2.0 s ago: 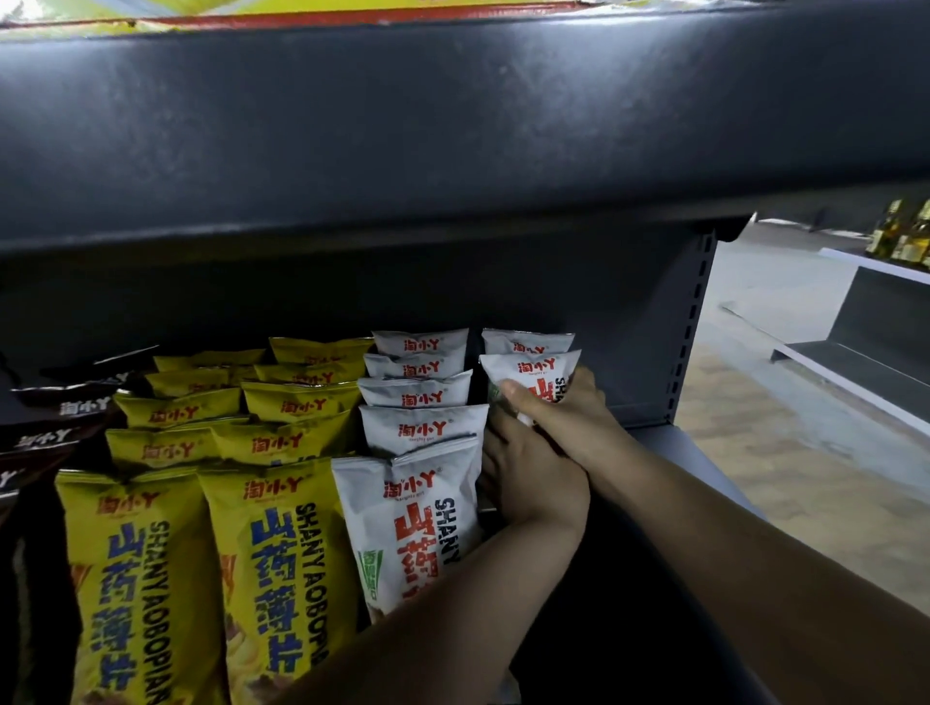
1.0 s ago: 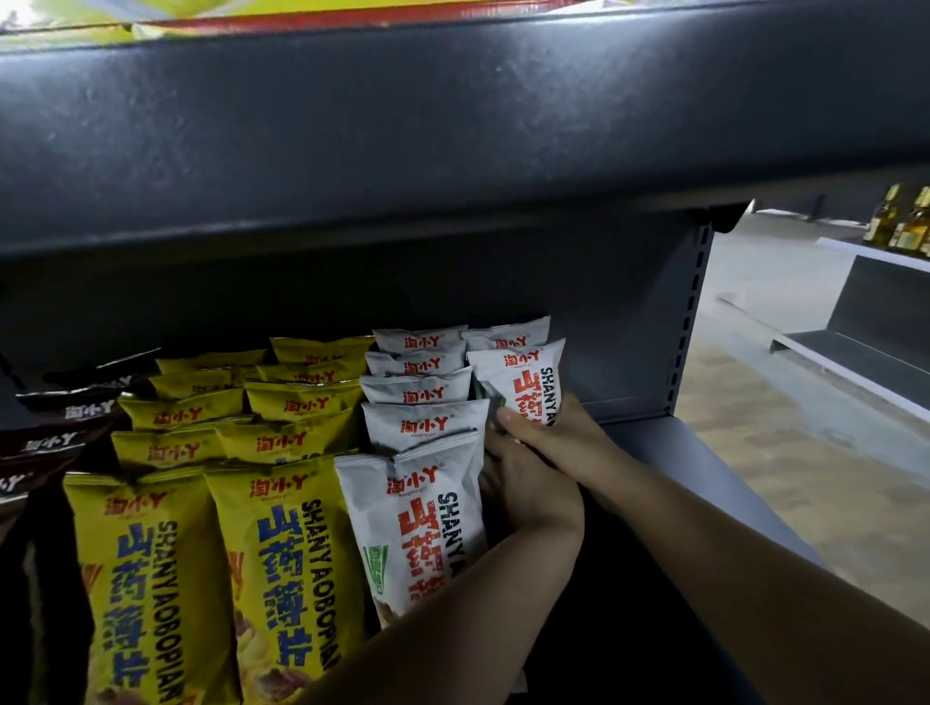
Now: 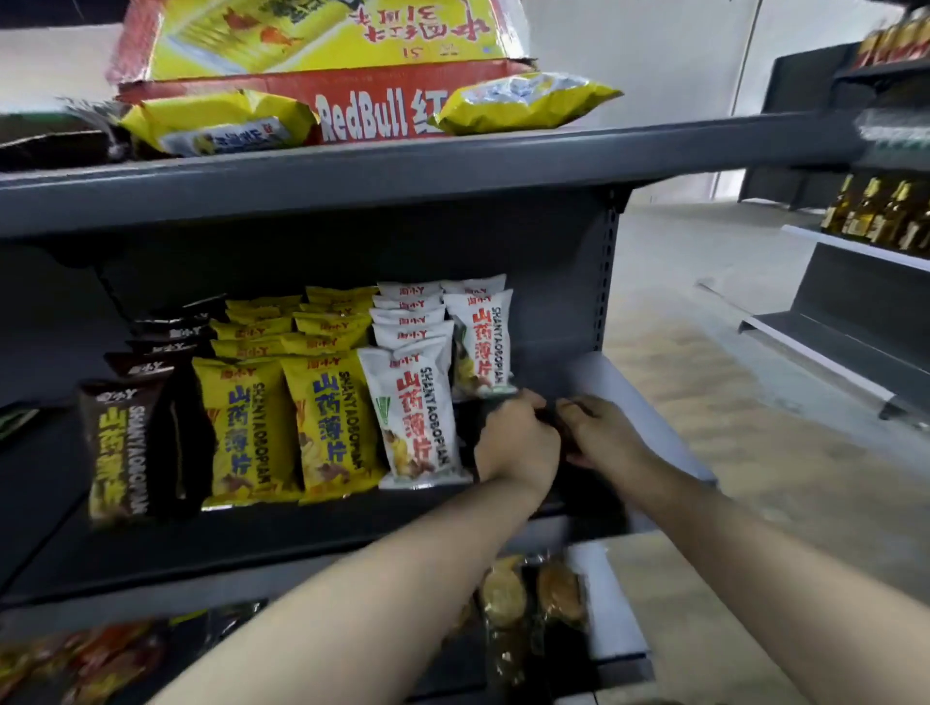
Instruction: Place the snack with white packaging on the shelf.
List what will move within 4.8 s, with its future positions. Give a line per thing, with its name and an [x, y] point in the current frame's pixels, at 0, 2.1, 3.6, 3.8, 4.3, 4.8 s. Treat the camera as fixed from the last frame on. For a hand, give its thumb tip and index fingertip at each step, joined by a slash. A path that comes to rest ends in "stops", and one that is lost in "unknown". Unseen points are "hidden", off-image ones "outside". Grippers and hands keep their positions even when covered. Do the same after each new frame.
left hand: [532, 419]/[539, 397] outside outside outside outside outside
right hand: [557, 401]/[550, 423] outside outside outside outside outside

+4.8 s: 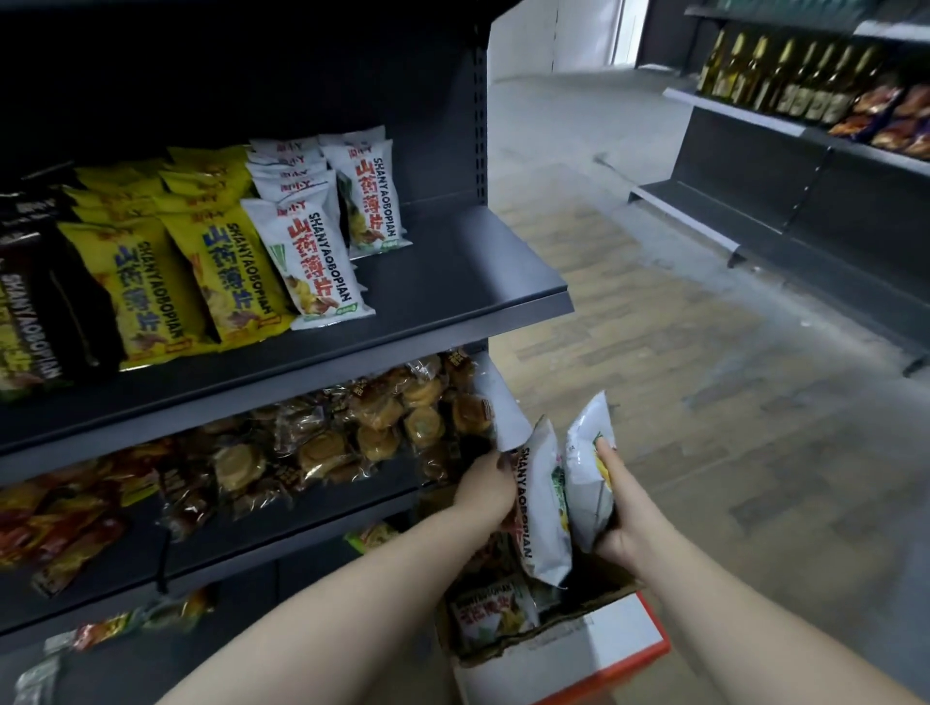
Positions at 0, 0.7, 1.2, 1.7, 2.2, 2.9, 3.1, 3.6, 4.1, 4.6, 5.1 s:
white yam chip bag: [539, 504] [500, 439] [498, 373] [458, 249] [391, 193] [381, 206] [381, 203] [373, 148] stops
white yam chip bag: [590, 472] [553, 431] [551, 375] [521, 270] [458, 184] [413, 178] [416, 180] [381, 164] [375, 188] [372, 198] [373, 210]
left hand: [508, 451]/[523, 476] [479, 367]/[525, 406] [517, 319]/[500, 326] [490, 266]/[443, 192] [426, 230]/[344, 165] [397, 241]/[342, 212] [401, 240]/[338, 213] [405, 171]/[374, 159] [364, 153]/[375, 155] [360, 160]/[363, 139] [389, 167]/[368, 151]
right hand: [589, 434]/[544, 457] [538, 398]/[525, 408] [493, 334]/[514, 337] [486, 214]/[456, 250] [463, 161]/[436, 177] [419, 181]/[413, 174] [414, 189]/[416, 181] [381, 197]/[389, 188] [354, 259]/[404, 186] [349, 261]/[403, 199] [355, 273]/[399, 216]

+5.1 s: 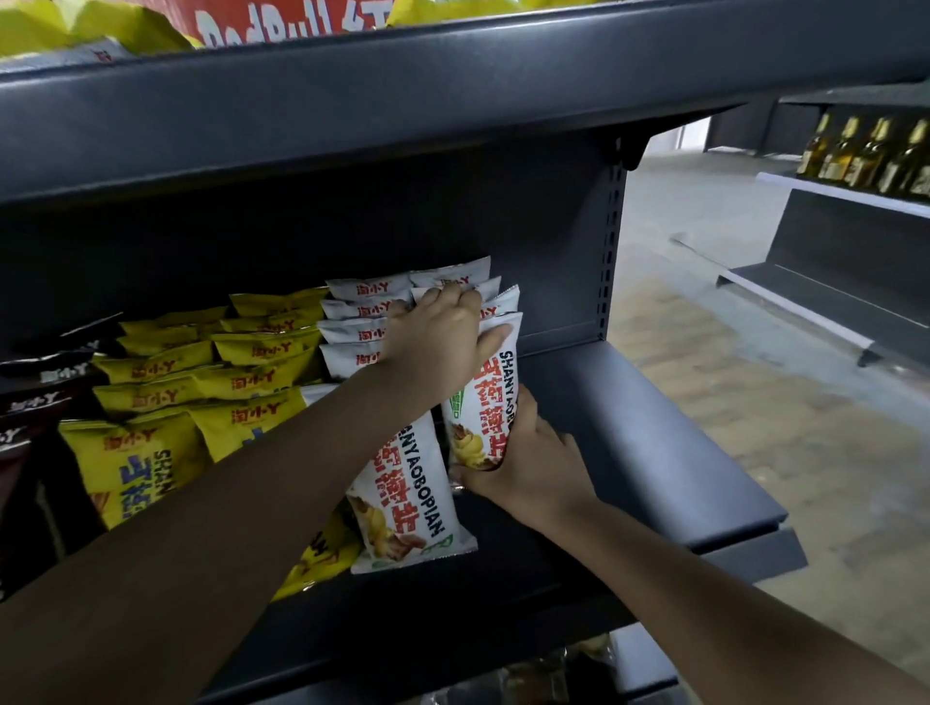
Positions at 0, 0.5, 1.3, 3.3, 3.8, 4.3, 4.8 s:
white yam chip bag: [484, 395] [451, 354] [473, 361] stops
left hand: [504, 324]/[472, 295] [554, 391]/[546, 359] outside outside outside outside outside
right hand: [446, 467]/[508, 377] [476, 459]/[496, 411] [748, 699]/[724, 666] outside outside outside outside

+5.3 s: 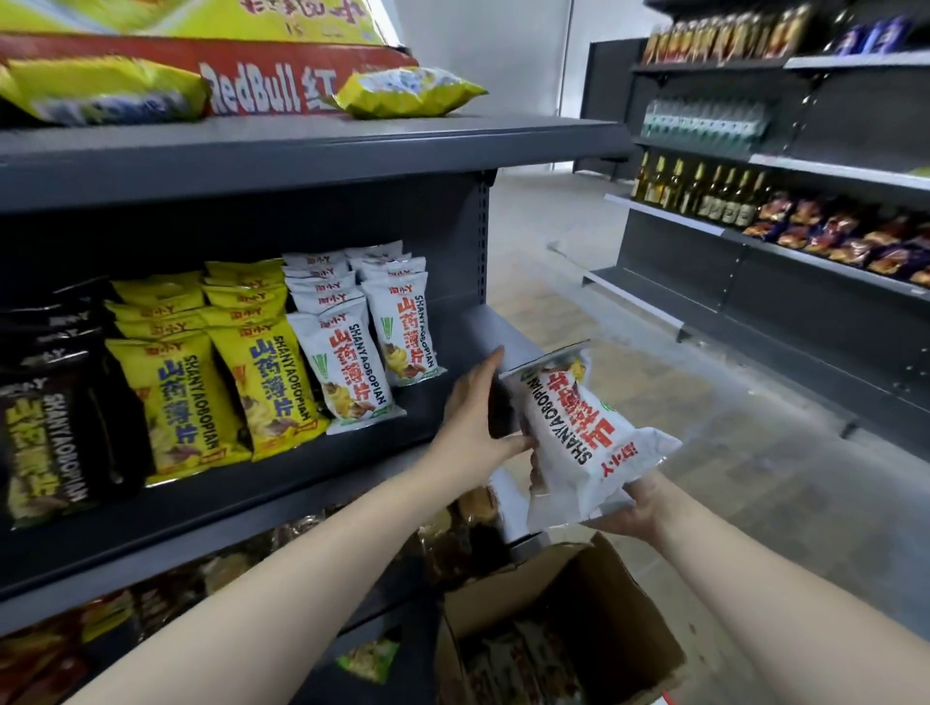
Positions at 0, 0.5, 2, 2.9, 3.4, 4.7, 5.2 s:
white yam chip bag: [584, 426] [500, 405] [421, 337] [416, 346] stops
white yam chip bag: [559, 491] [509, 465] [475, 307] [467, 316] [456, 329] [484, 287] [451, 271]
left hand: [534, 432]/[501, 341] [497, 436]/[502, 353] [451, 356]/[379, 331] [362, 344]/[316, 321] [381, 362]/[327, 319] [469, 247]/[467, 253] [436, 220]/[443, 224]
right hand: [574, 436]/[576, 458] [509, 412]/[490, 424] [446, 311]/[447, 297] [442, 327]/[458, 310] [428, 345]/[448, 322] [462, 327]/[477, 296] [450, 318]/[454, 318]

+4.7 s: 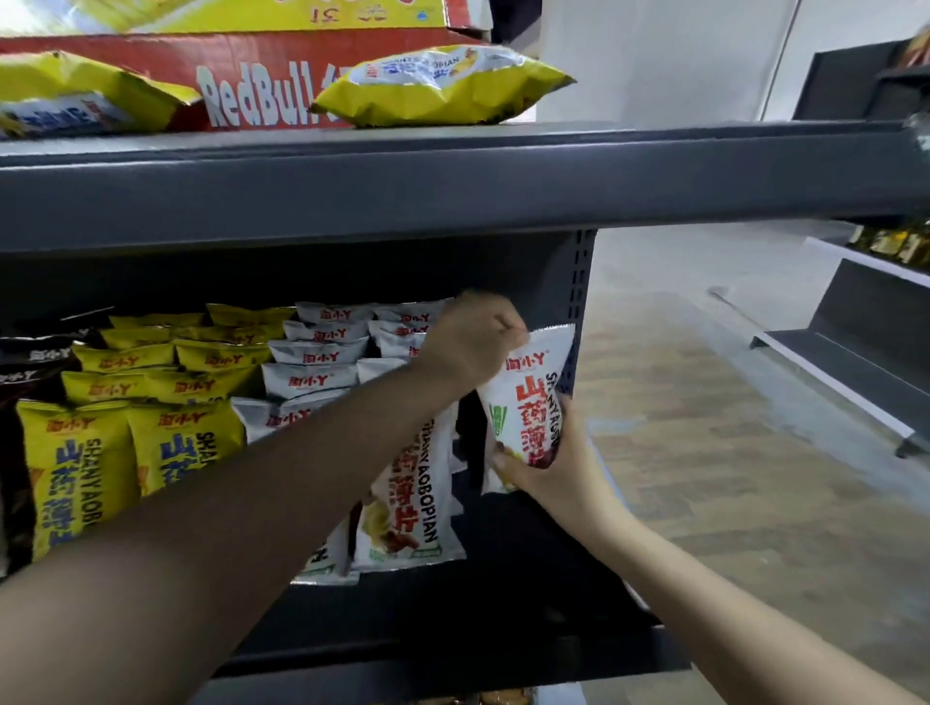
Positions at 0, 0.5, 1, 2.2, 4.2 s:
white yam chip bag: [526, 407] [497, 357] [485, 360] [496, 340] [496, 340]
left hand: [524, 332]/[523, 337] [498, 278]/[506, 285] [483, 309]/[480, 299] [545, 526]/[581, 514] unknown
right hand: [488, 456]/[537, 398] [498, 416]/[511, 412] [506, 397]/[519, 399] [593, 472]/[587, 479] unknown

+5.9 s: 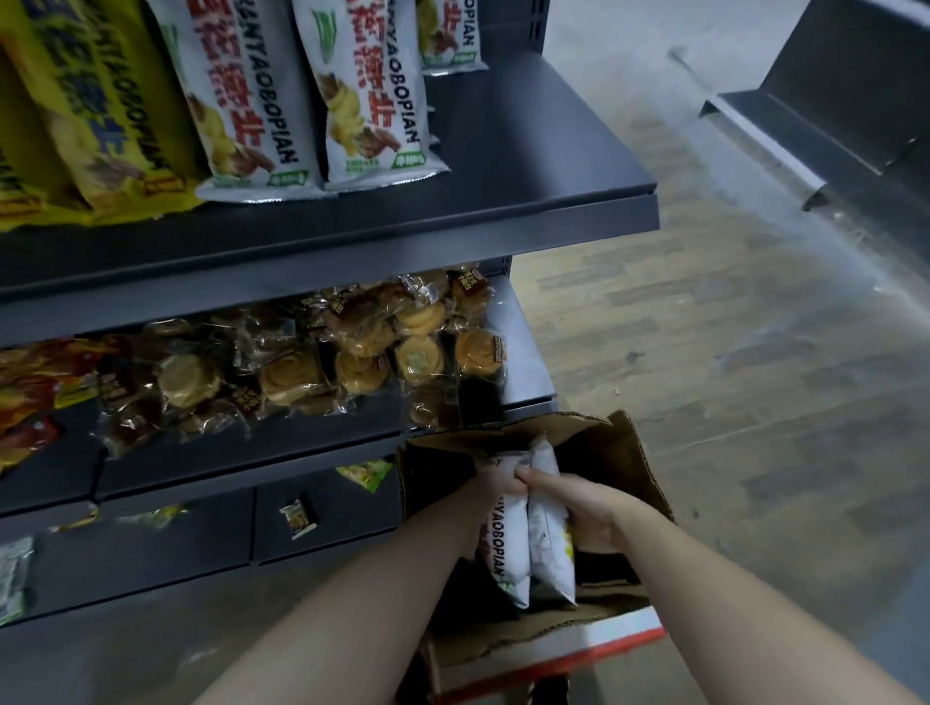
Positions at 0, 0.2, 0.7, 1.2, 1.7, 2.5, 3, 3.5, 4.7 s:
white yam chip bag: [506, 529] [518, 525] [527, 430] [609, 38] outside outside outside outside outside
white yam chip bag: [551, 523] [575, 518] [624, 466] [748, 145] outside outside [534, 20] [536, 13] outside
left hand: [515, 472]/[534, 481] [529, 455]/[533, 484] [558, 325]/[571, 386] [613, 38]/[581, 88] outside [520, 37]/[444, 1] [450, 44]/[417, 34] [467, 58]/[427, 24] outside
right hand: [511, 476]/[503, 496] [523, 455]/[521, 487] [568, 336]/[540, 379] outside/[579, 104] outside outside outside outside [436, 43]/[483, 46]

